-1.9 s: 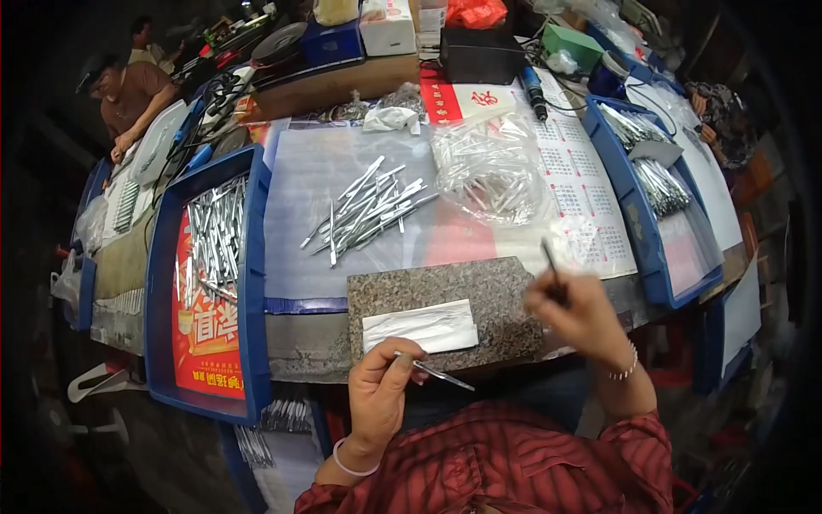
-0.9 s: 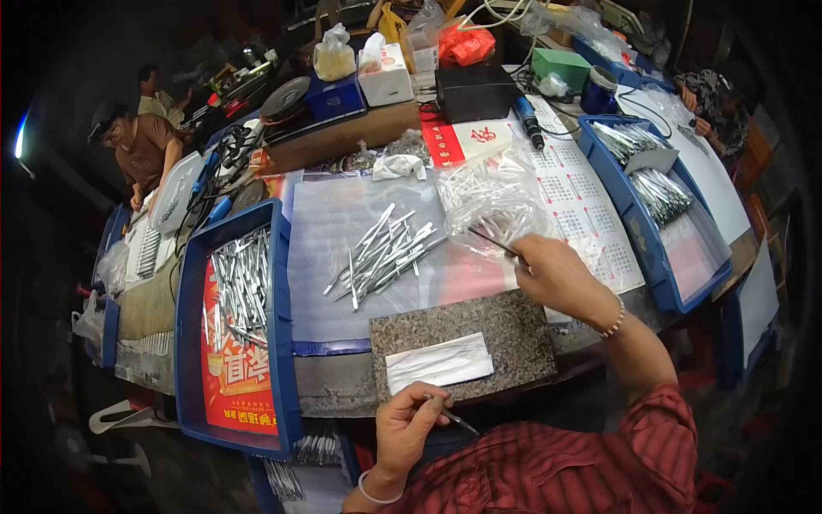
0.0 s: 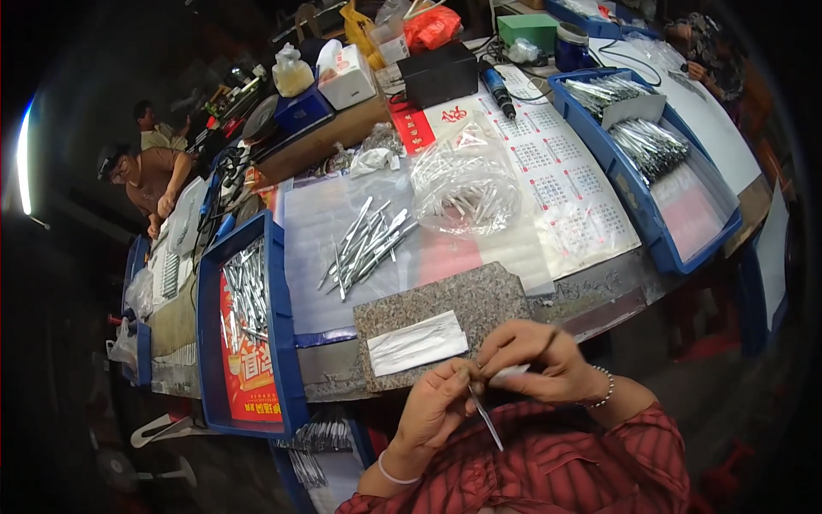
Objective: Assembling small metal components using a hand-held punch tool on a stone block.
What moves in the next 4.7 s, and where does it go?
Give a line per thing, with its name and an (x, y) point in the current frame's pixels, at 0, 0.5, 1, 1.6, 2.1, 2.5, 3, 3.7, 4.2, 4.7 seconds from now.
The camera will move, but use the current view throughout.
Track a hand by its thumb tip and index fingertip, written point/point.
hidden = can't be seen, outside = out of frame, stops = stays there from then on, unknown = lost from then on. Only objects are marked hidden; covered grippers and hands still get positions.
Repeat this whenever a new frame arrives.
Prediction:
dark-handled punch tool: (542, 350) (517, 376) (502, 418) (493, 436) (500, 362) (460, 367) (425, 368) (413, 366) (415, 375) (464, 347)
slim silver metal piece: (485, 416) (460, 398) (457, 394) (452, 393) (427, 357) (423, 353) (407, 355) hidden hidden (413, 353)
small white-silver clip strip: (510, 373) (467, 381) (445, 382) (444, 386) hidden hidden hidden hidden hidden hidden
left hand: (458, 369)/(475, 372) (426, 375)/(444, 367) (424, 373)/(441, 363) (421, 377)/(437, 370) (403, 371)/(398, 367) (407, 367)/(402, 360) (407, 367)/(399, 357) (388, 368)/(385, 355) (387, 367)/(385, 358) (390, 367)/(385, 361)
right hand: (498, 384)/(489, 368) (486, 403)/(470, 382) (485, 408)/(459, 385) (475, 417)/(455, 394) (457, 377)/(457, 344) (449, 382)/(440, 356) (404, 373)/(415, 360) (378, 372)/(392, 363) (384, 372)/(384, 359) (425, 350)/(433, 342)

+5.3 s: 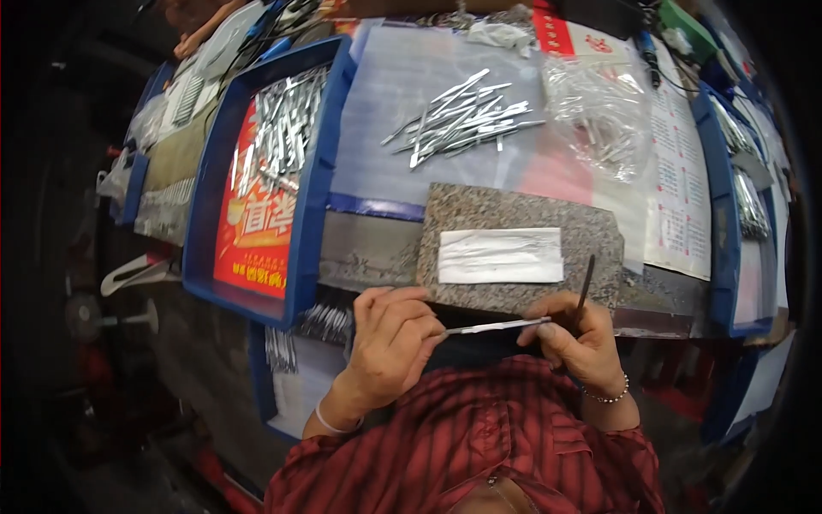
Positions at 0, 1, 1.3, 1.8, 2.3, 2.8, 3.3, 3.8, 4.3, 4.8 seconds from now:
dark-handled punch tool: (582, 298) (508, 345) (493, 329) (458, 359) (454, 367) (514, 355) (490, 363) (612, 314) (613, 324) (595, 239)
slim silver metal piece: (495, 326) (446, 376) (338, 354) (283, 347) hidden hidden hidden hidden hidden hidden
slim silver metal piece: hidden hidden hidden hidden hidden hidden hidden (554, 349) (502, 356) (471, 371)
slim silver metal piece: hidden hidden hidden hidden hidden hidden hidden hidden (548, 343) (438, 174)
left hand: (434, 339)/(438, 328) (427, 383)/(431, 376) (329, 373)/(332, 371) (288, 360)/(281, 358) (336, 353)/(334, 346) (412, 109)/(405, 105) (396, 117)/(384, 119) (552, 360)/(570, 326) (518, 365)/(534, 348) (470, 381)/(478, 362)
right hand: (542, 327)/(530, 313) (471, 373)/(466, 364) (464, 357)/(461, 351) (450, 378)/(448, 369) (456, 384)/(453, 375) (504, 374)/(504, 368) (493, 378)/(492, 367) (563, 336)/(567, 301) (571, 340)/(567, 337) (470, 170)/(463, 168)

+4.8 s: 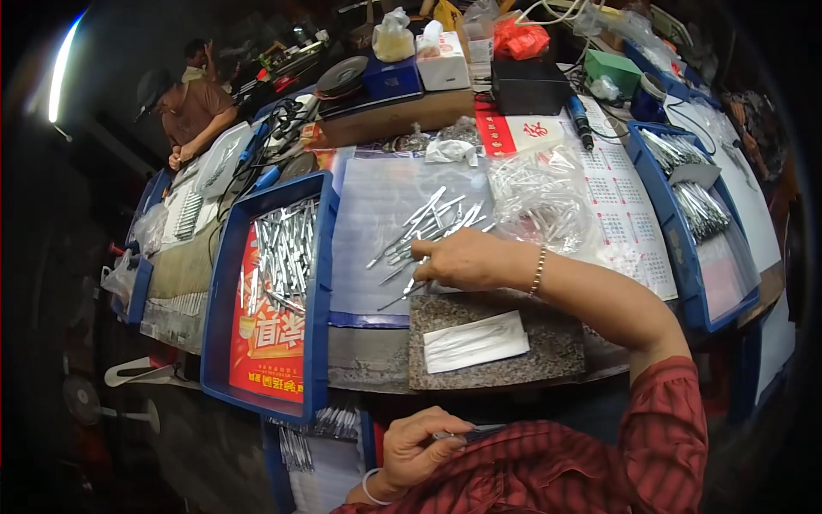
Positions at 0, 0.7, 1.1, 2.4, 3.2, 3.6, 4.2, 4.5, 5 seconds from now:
dark-handled punch tool: (543, 308) (483, 224) (537, 208) (597, 362) (565, 411) (534, 441) (535, 446) (609, 368) (532, 357)
slim silver metal piece: (462, 432) (440, 430) (482, 433) (535, 403) (514, 405) (509, 401) (505, 408) (485, 361) (475, 358)
small white-silver clip strip: hidden hidden hidden (551, 392) (516, 395) (506, 393) hidden hidden hidden
left hand: (464, 440)/(466, 424) (442, 435)/(444, 420) (478, 430)/(482, 423) (527, 410)/(529, 404) (492, 384)/(507, 373) (491, 382)/(505, 372) (490, 408)/(496, 398) (448, 373)/(448, 368) (454, 368)/(453, 360)
right hand: (438, 278)/(433, 277) (490, 242)/(496, 235) (553, 231)/(552, 226) (553, 402)/(547, 373) (536, 413)/(532, 399) (519, 420)/(516, 400) (530, 422)/(524, 406) (573, 379)/(549, 349) (490, 360)/(493, 348)

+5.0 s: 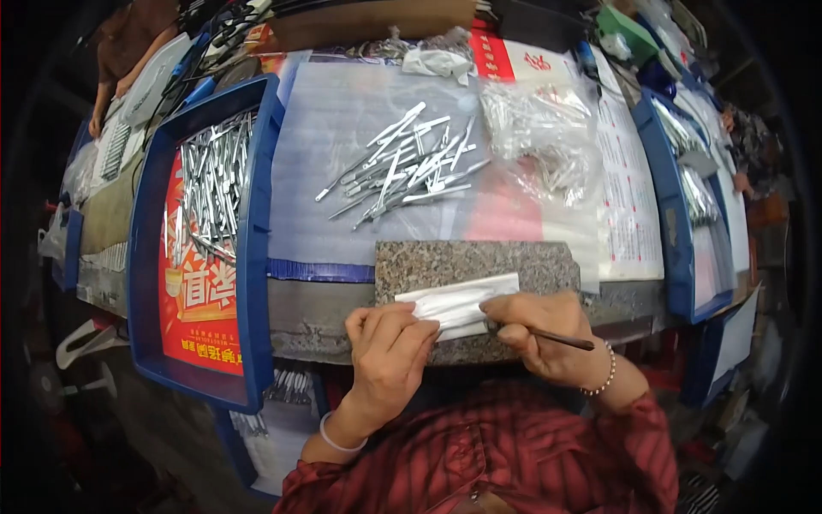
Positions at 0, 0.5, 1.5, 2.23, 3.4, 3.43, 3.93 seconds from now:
dark-handled punch tool: (539, 334) (533, 375) (523, 346) (597, 367) (549, 346) (550, 348) (524, 365)
slim silver metal piece: (460, 323) (449, 323) (435, 324) (452, 321) (465, 394) (466, 395) (445, 405)
left hand: (432, 333)/(434, 325) (430, 336)/(433, 325) (411, 334)/(412, 323) (407, 335)/(409, 323) (416, 408)/(417, 408) (416, 409)/(417, 409) (407, 417)/(408, 414)
right hand: (487, 333)/(490, 317) (484, 355)/(472, 331) (467, 351)/(461, 315) (523, 346)/(510, 321) (526, 355)/(495, 366) (527, 356)/(495, 367) (485, 391)/(475, 385)

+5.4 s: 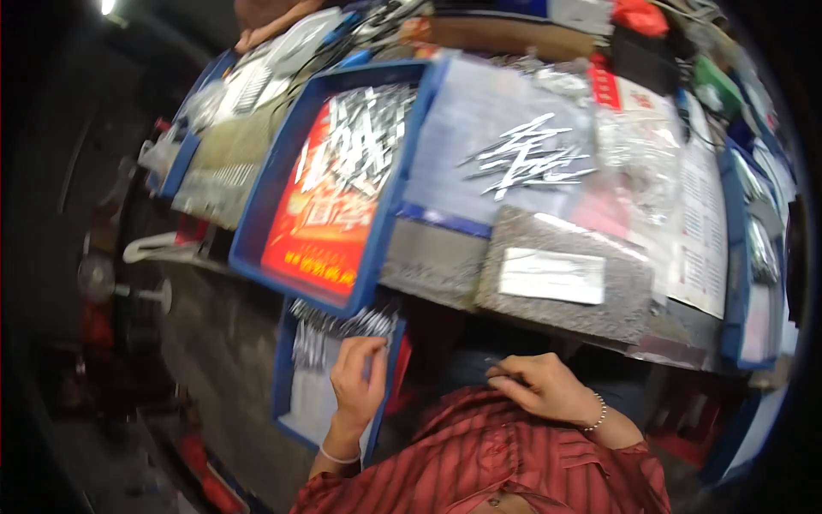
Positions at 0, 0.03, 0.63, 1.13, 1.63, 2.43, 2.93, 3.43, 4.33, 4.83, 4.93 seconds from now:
dark-handled punch tool: (501, 370) (508, 372) (573, 369) (632, 341) (639, 347) (633, 187) (617, 198) (696, 211) (641, 320) (616, 378) (612, 384)
slim silver metal piece: hidden hidden (514, 126) (523, 212) (606, 331) (540, 361) (546, 359) (559, 361) (577, 383) (578, 359) (578, 360)
small white-silver clip strip: hidden hidden hidden hidden hidden hidden hidden hidden (620, 323) (579, 340) (578, 340)
left hand: (377, 350)/(378, 342) (392, 347)/(394, 338) (499, 129)/(493, 127) (553, 212)/(546, 204) (593, 339)/(604, 317) (532, 350)/(541, 336) (541, 350)/(550, 339) (553, 348)/(562, 337) (576, 350)/(584, 347) (560, 320)/(571, 316) (559, 321)/(571, 318)
right hand: (496, 387)/(496, 378) (497, 387)/(497, 377) (561, 384)/(556, 376) (599, 348)/(594, 328) (606, 350)/(594, 342) (649, 204)/(639, 193) (639, 206)/(635, 199) (672, 196)/(675, 200) (608, 344)/(594, 333) (591, 374)/(596, 348) (590, 372)/(596, 348)

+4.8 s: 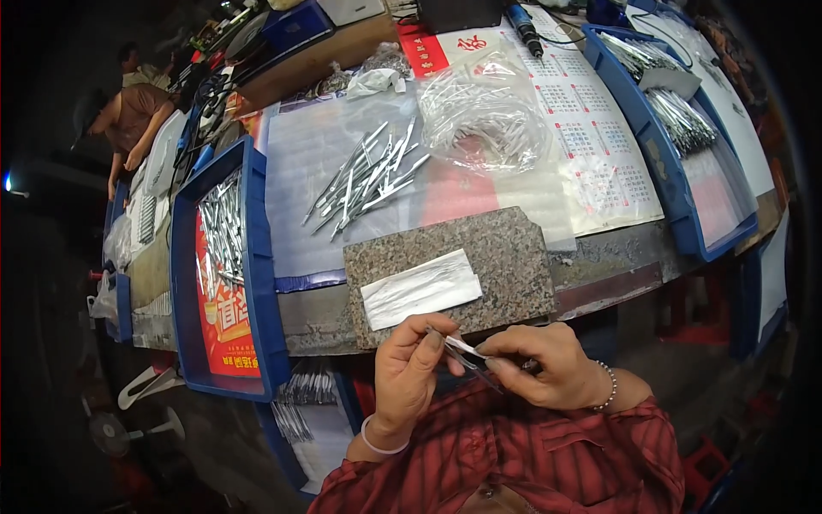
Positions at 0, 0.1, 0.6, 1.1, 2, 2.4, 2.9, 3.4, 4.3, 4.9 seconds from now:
dark-handled punch tool: (528, 366) (525, 374) (493, 398) (490, 417) (494, 291) (491, 292) (462, 319) (428, 313) (402, 355) (492, 279)
slim silver metal piece: (471, 365) (471, 366) (458, 361) (453, 360) (428, 305) (429, 305) (409, 312) (395, 317) (400, 315) (416, 308)
left hand: (433, 337)/(449, 324) (431, 338)/(450, 326) (422, 340)/(442, 330) (442, 363)/(448, 352) (403, 325)/(402, 309) (403, 327)/(403, 311) (395, 327)/(390, 313) (386, 329)/(380, 315) stops
right hand: (497, 371)/(484, 348) (495, 370)/(483, 349) (478, 386)/(463, 361) (488, 373)/(474, 362) (462, 290)/(456, 276) (446, 305)/(448, 285) (408, 328)/(417, 310) (387, 326)/(390, 311) (362, 378)/(367, 321) (448, 284)/(458, 285)

